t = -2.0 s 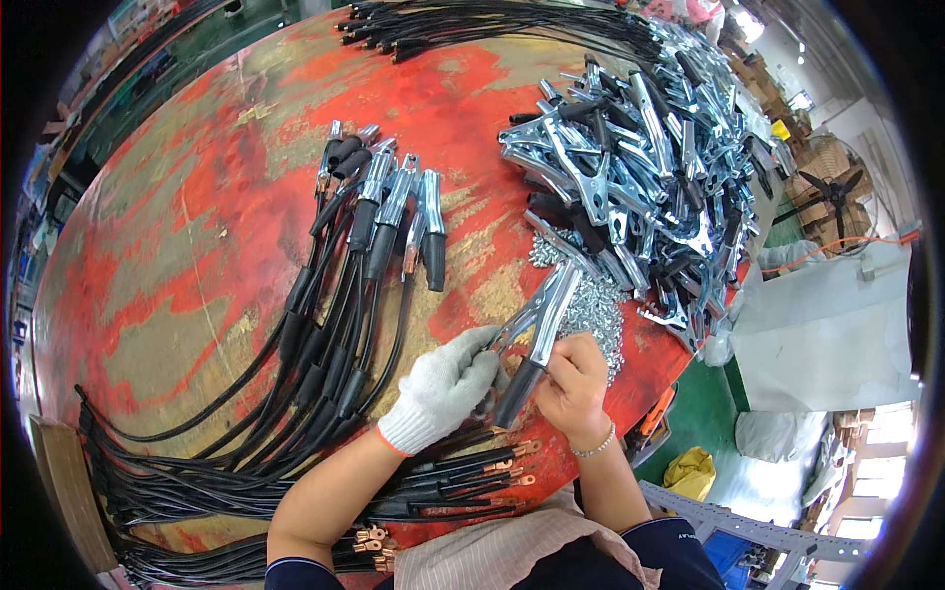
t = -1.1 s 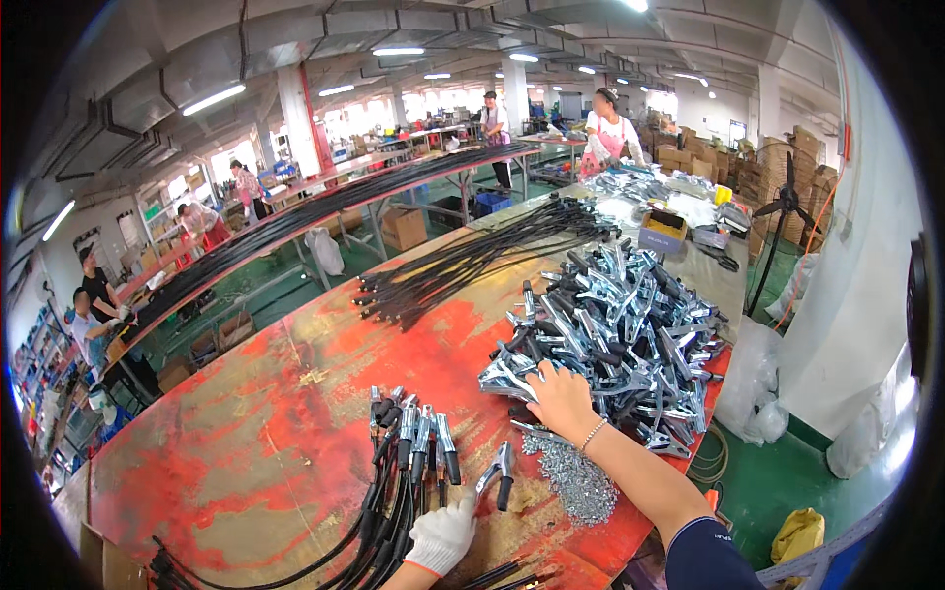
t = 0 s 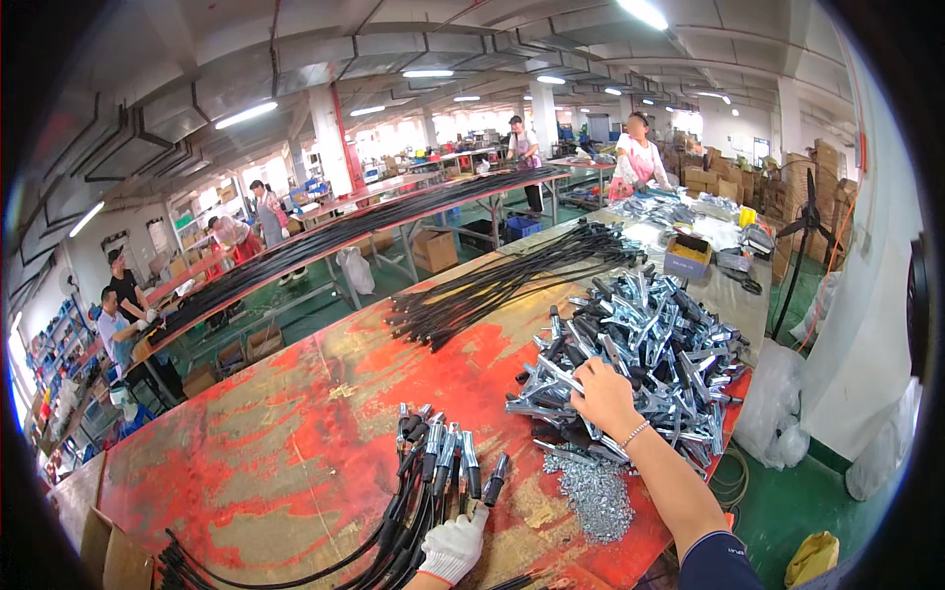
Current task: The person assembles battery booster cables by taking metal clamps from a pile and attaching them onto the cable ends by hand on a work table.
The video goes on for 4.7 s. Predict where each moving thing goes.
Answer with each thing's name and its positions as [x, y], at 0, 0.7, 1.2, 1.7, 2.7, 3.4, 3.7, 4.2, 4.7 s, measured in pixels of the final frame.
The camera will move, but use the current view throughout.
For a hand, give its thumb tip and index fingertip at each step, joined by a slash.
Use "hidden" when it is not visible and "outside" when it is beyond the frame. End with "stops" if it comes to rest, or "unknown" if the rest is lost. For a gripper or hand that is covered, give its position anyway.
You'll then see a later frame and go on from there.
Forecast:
metal clamp with black grip: [496, 478] [506, 478] [512, 480] [504, 480] [500, 481] [518, 480] [497, 482] [477, 461] [477, 461]
metal clamp with black grip: [561, 378] [584, 344] [585, 349] [591, 350] [598, 409] [596, 425] [601, 436] [656, 504] [627, 525]
left hand: [476, 532]/[482, 505] [483, 525]/[489, 507] [485, 529]/[490, 507] [477, 534]/[482, 515] [473, 534]/[478, 514] [490, 531]/[495, 508] [471, 535]/[475, 515] [474, 525]/[473, 508] [503, 571]/[501, 565]
right hand: [576, 395]/[580, 382] [590, 378]/[588, 360] [602, 383]/[599, 364] [602, 376]/[616, 370] [586, 435]/[589, 434] [615, 437]/[622, 422] [606, 458]/[619, 446] [651, 532]/[644, 512] [642, 531]/[628, 516]

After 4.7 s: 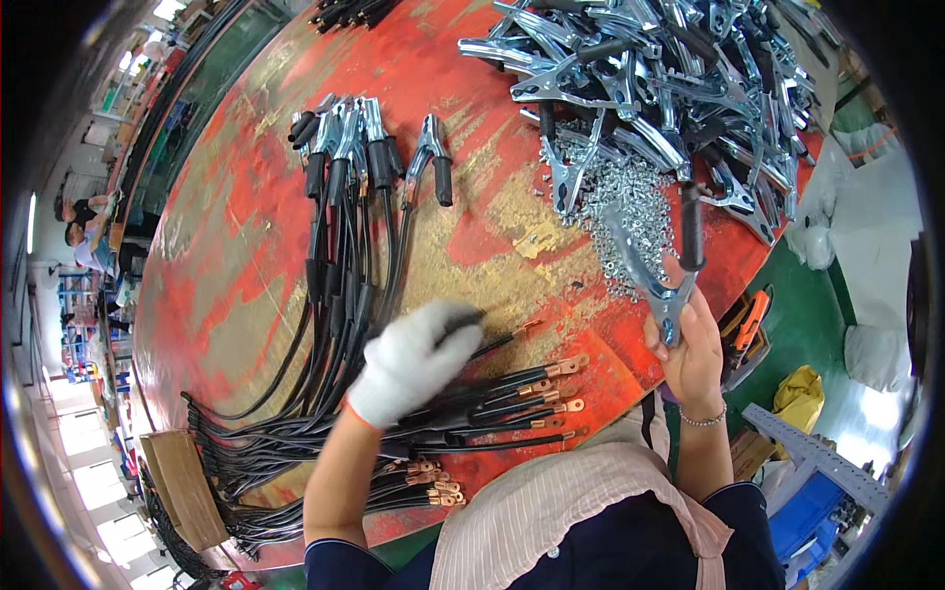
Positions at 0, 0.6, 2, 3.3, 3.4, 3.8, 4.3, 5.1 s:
metal clamp with black grip: [664, 280] [659, 298] [599, 340] [608, 322] [608, 325] [625, 358] [484, 246] [562, 266]
black cable with copper lug: [347, 413] [352, 413] [379, 407] [385, 396] [386, 396] [388, 395] [375, 400] [384, 397]
left hand: [477, 338]/[476, 324] [506, 322]/[505, 317] [523, 349]/[521, 338] [528, 345]/[536, 330] [529, 347]/[537, 333] [529, 353]/[541, 309] [477, 285]/[494, 272] [508, 316]/[519, 286]
right hand: [687, 303]/[665, 262] [699, 296]/[676, 261] [611, 351]/[602, 301] [558, 318]/[555, 309] [560, 324]/[554, 314] [600, 357]/[577, 341] [619, 303]/[623, 296] [549, 307]/[554, 289]

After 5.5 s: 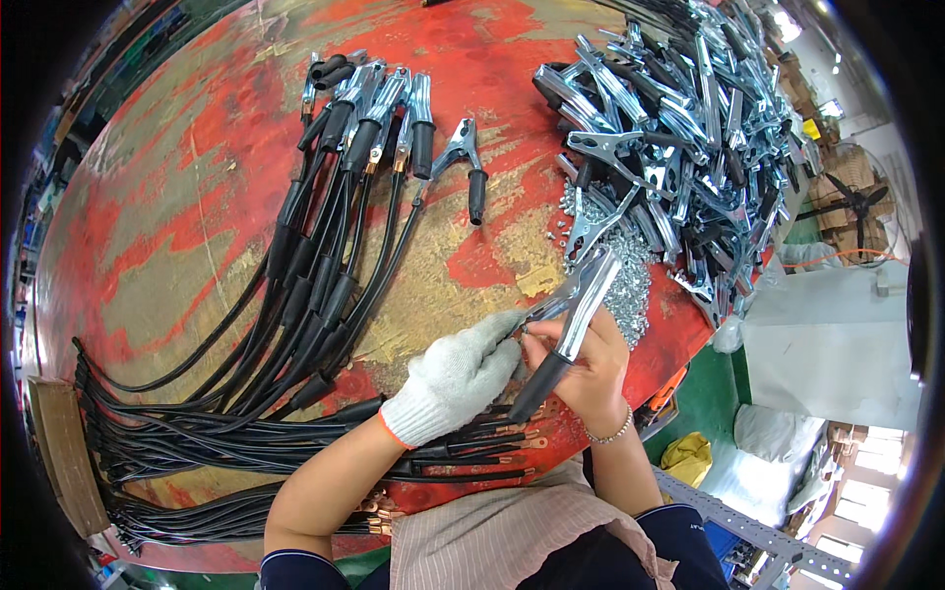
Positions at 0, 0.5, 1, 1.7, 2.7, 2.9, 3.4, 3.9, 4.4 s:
metal clamp with black grip: [573, 313] [575, 312] [572, 316] [574, 313] [575, 311] [576, 311] [571, 305] [458, 168] [466, 177]
metal clamp with black grip: [607, 147] [607, 147] [607, 147] [607, 147] [607, 147] [607, 147] [607, 147] [605, 142] [678, 321]
black cable with copper lug: [354, 412] [354, 411] [354, 414] [354, 413] [354, 415] [355, 414] [348, 420] [353, 370] [359, 383]
black cable with copper lug: hidden hidden hidden hidden hidden hidden hidden [373, 398] [324, 419]
left hand: [511, 349]/[513, 321] [508, 347]/[512, 318] [505, 351]/[509, 322] [506, 348]/[511, 315] [504, 348]/[509, 316] [509, 349]/[511, 316] [501, 343]/[507, 311] [423, 237]/[406, 187] [473, 359]/[468, 340]
right hand: [530, 339]/[537, 325] [528, 338]/[540, 325] [518, 343]/[529, 326] [526, 338]/[537, 326] [527, 354]/[534, 334] [531, 355]/[533, 332] [563, 329]/[570, 306] [603, 150]/[598, 120] [715, 281]/[698, 272]

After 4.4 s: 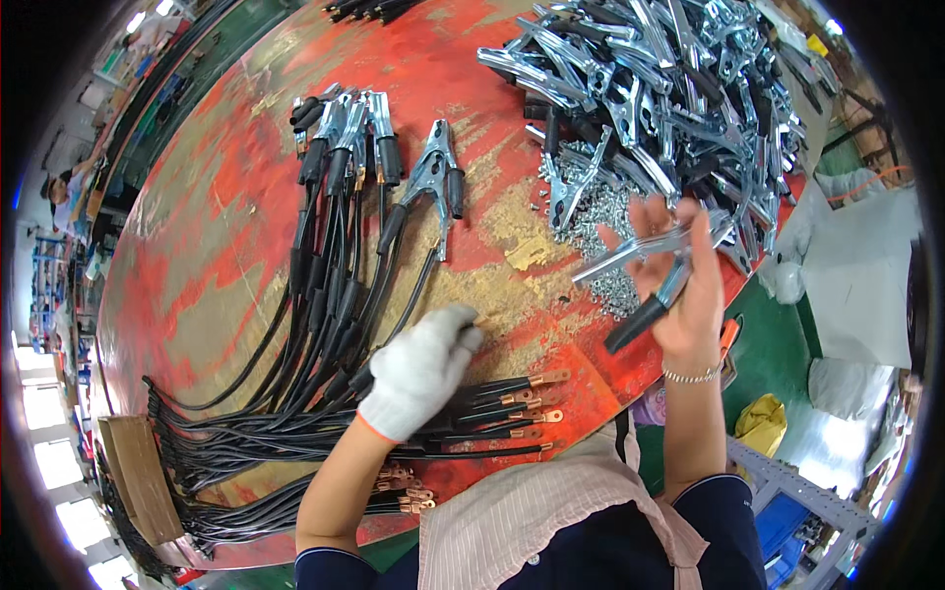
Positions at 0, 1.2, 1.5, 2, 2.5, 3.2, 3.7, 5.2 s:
metal clamp with black grip: [664, 265] [584, 334] [586, 331] [586, 330] [528, 273] [584, 326] [463, 246] [558, 261]
black cable with copper lug: [347, 406] [349, 407] [348, 407] [359, 403] [356, 404] [362, 404] [353, 404] [397, 395]
left hand: [472, 337]/[467, 320] [508, 352]/[506, 335] [508, 349]/[509, 330] [511, 343]/[515, 325] [491, 318]/[500, 309] [507, 350]/[512, 321] [469, 297]/[481, 280] [514, 312]/[519, 289]
right hand: [701, 211]/[679, 206] [606, 331]/[597, 291] [610, 328]/[599, 291] [628, 319]/[597, 282] [576, 241]/[587, 237] [553, 325]/[542, 324] [610, 323]/[610, 309] [529, 306]/[534, 298]

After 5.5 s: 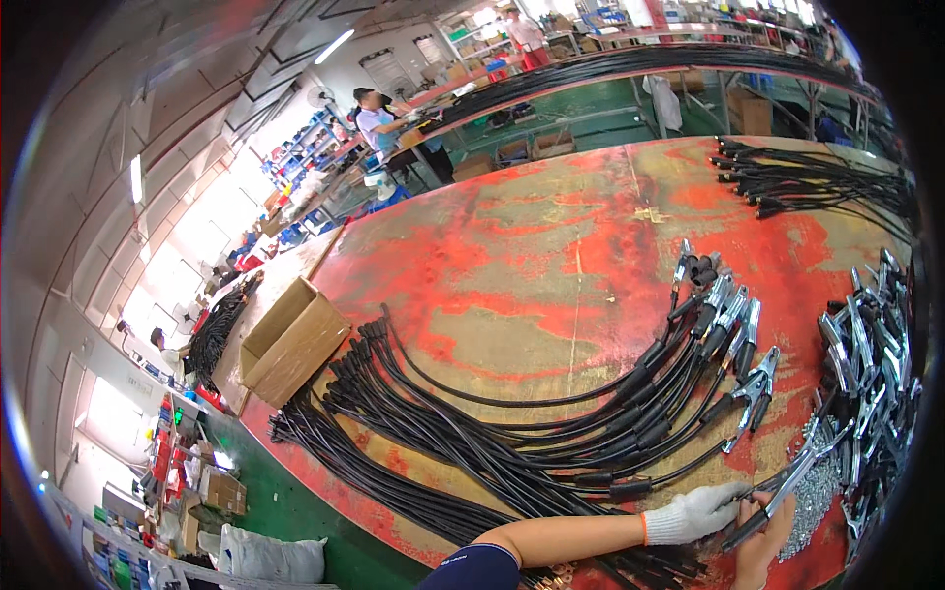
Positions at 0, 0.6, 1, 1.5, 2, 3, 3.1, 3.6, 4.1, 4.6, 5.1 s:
metal clamp with black grip: [783, 487] [790, 474] [788, 475] [775, 495] [774, 490] [755, 409] [763, 410] [768, 401] stops
metal clamp with black grip: [819, 442] [819, 442] [819, 442] [819, 442] [819, 442] hidden hidden [840, 511] [797, 550] [801, 541] [790, 531]
black cable with copper lug: [620, 510] [624, 505] [625, 504] [622, 510] [608, 507] [624, 466] [610, 470] [625, 476] [642, 482] stops
black cable with copper lug: hidden hidden hidden hidden hidden hidden hidden hidden [598, 499] [620, 474] [616, 487]
left hand: [733, 510]/[745, 490] [735, 504]/[750, 481] [734, 503]/[749, 479] [736, 508]/[749, 488] [723, 506]/[735, 490] [737, 418]/[724, 393] [725, 434]/[728, 403] [664, 513]/[669, 499] [691, 553]/[687, 542] [728, 492]/[716, 500] [722, 523]/[716, 522]
right hand: [751, 507]/[759, 499] [752, 501]/[760, 497] [750, 499]/[756, 496] [751, 506]/[756, 498] [739, 511]/[746, 496] [801, 454]/[798, 450] [807, 453]/[804, 448] [876, 479]/[868, 453] [823, 543]/[822, 517] [826, 545]/[830, 524] [806, 540]/[815, 518]

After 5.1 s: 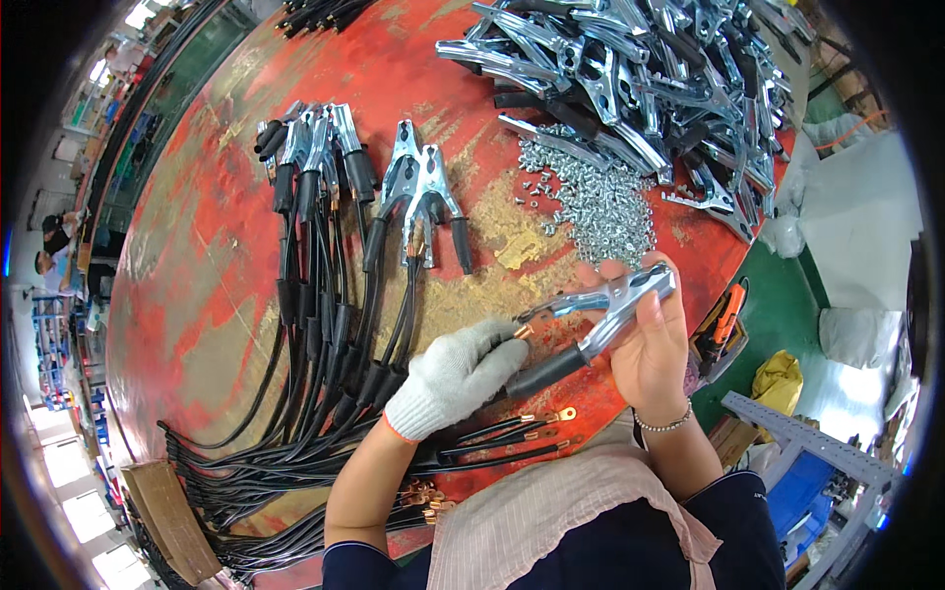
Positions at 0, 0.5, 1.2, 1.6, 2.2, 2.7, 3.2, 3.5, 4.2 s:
metal clamp with black grip: [608, 313] [601, 331] [590, 335] [587, 328] [557, 312] [564, 311] [588, 322] [595, 325] [617, 351]
black cable with copper lug: [359, 431] [364, 435] [370, 430] [374, 430] hidden hidden [378, 424] [378, 429] [385, 422]
left hand: [517, 350]/[514, 346] [528, 354]/[518, 352] [524, 361]/[524, 339] [527, 362]/[526, 342] [515, 343]/[519, 322] [521, 346]/[516, 321] [527, 352]/[527, 327] [525, 357]/[525, 331] [536, 370]/[546, 322]
right hand: [653, 291]/[643, 253] [639, 314]/[636, 266] [662, 272]/[613, 235] [553, 240]/[544, 233] [510, 281]/[509, 279] [535, 298]/[524, 292] [556, 303]/[547, 302] [546, 305]/[543, 315] [582, 331]/[564, 335]

